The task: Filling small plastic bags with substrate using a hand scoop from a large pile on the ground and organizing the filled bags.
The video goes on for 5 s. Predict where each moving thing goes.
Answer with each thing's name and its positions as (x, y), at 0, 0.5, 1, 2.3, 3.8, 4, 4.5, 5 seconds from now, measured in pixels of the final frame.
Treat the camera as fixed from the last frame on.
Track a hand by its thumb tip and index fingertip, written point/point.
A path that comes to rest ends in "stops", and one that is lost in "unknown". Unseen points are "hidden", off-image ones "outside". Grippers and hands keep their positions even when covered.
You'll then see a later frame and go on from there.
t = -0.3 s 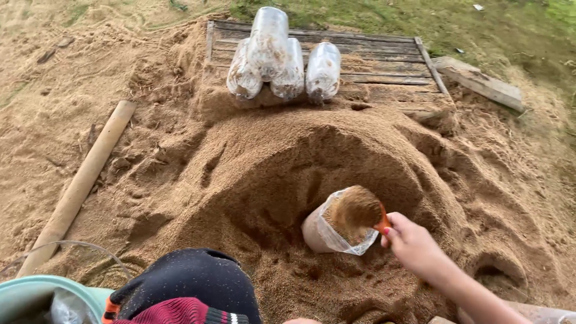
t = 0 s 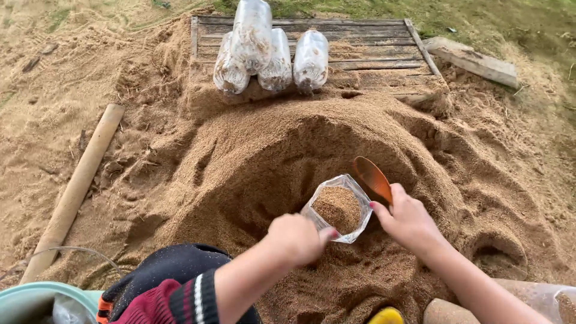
orange plastic scoop: (376, 182) (367, 183) (343, 192) (347, 191) (386, 202) (364, 234) (368, 238) (368, 238)
clear plastic bag of substrate: (337, 211) (339, 214) (330, 220) (331, 218) (326, 213) (328, 211) (333, 216) (325, 193)
left hand: (336, 233)/(304, 252) (310, 214)/(300, 219) (295, 217)/(294, 219) (301, 216)/(300, 215) (293, 202)/(286, 185) (296, 230)/(296, 196) (311, 216)/(317, 214) (325, 206)/(332, 198)
right hand: (370, 206)/(383, 199) (367, 217)/(373, 196) (355, 218)/(352, 200) (357, 216)/(357, 212) (378, 201)/(383, 211) (353, 250)/(369, 211) (315, 243)/(322, 194) (321, 216)/(324, 215)

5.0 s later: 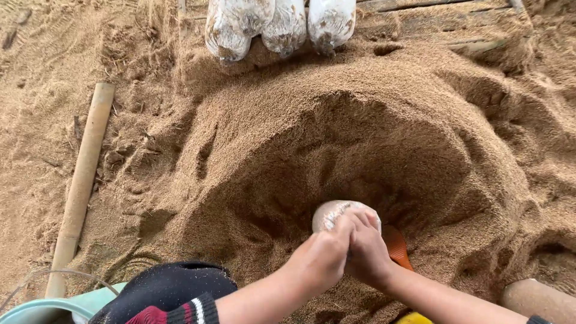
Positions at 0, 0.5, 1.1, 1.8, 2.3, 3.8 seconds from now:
clear plastic bag of substrate: (345, 221) (341, 216) (356, 235) (358, 262) (363, 279) outside
left hand: (343, 244)/(353, 233) (340, 247)/(345, 244) (332, 261)/(334, 261) (329, 257)/(324, 238) (345, 268)/(359, 262) (268, 289)/(271, 273)
right hand: (339, 237)/(343, 240) (326, 245)/(329, 243) (345, 268)/(350, 250) (371, 291)/(364, 275) (380, 276)/(387, 289) outside

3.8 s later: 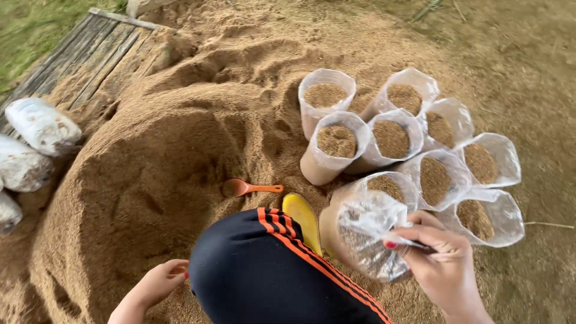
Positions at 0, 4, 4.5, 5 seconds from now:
clear plastic bag of substrate: (364, 234) (409, 275) (427, 266) (428, 258)
right hand: (392, 248)/(386, 237) (423, 269)/(427, 273) (419, 277)/(416, 275) (351, 268)/(341, 246)

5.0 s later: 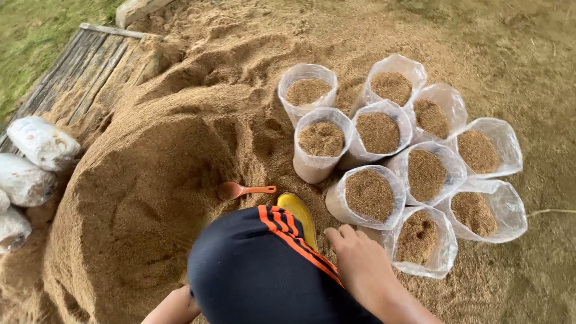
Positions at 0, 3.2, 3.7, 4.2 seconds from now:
right hand: (341, 252)/(331, 231) outside outside outside

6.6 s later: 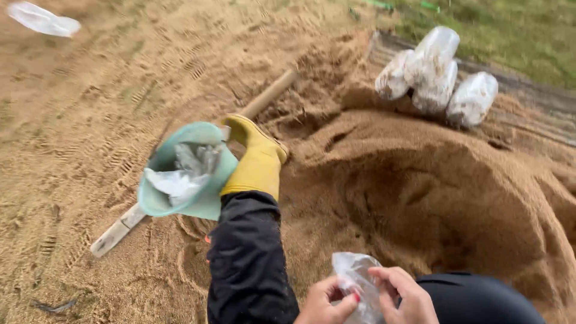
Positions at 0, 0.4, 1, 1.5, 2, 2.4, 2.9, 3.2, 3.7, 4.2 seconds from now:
empty clear plastic bag: (358, 283) (371, 279) (405, 275) (427, 271) (442, 276) (419, 243) (429, 230) (428, 236) (433, 246) (440, 242)
left hand: (353, 299)/(357, 292) (360, 286)/(351, 285) (395, 252)/(401, 246) (412, 228)/(426, 250) (415, 274)/(410, 285) (418, 234)/(415, 234) (412, 212)/(415, 226) (407, 215)/(414, 232) (426, 235)/(420, 236) (438, 231)/(436, 230)
right hand: (381, 295)/(370, 275) (395, 288)/(406, 274) (427, 247)/(430, 253) (442, 263)/(436, 274) (471, 236)/(464, 252) (434, 229)/(421, 233) (453, 217)/(436, 232) (457, 231)/(441, 233) (444, 237)/(437, 238) (455, 258)/(457, 241)

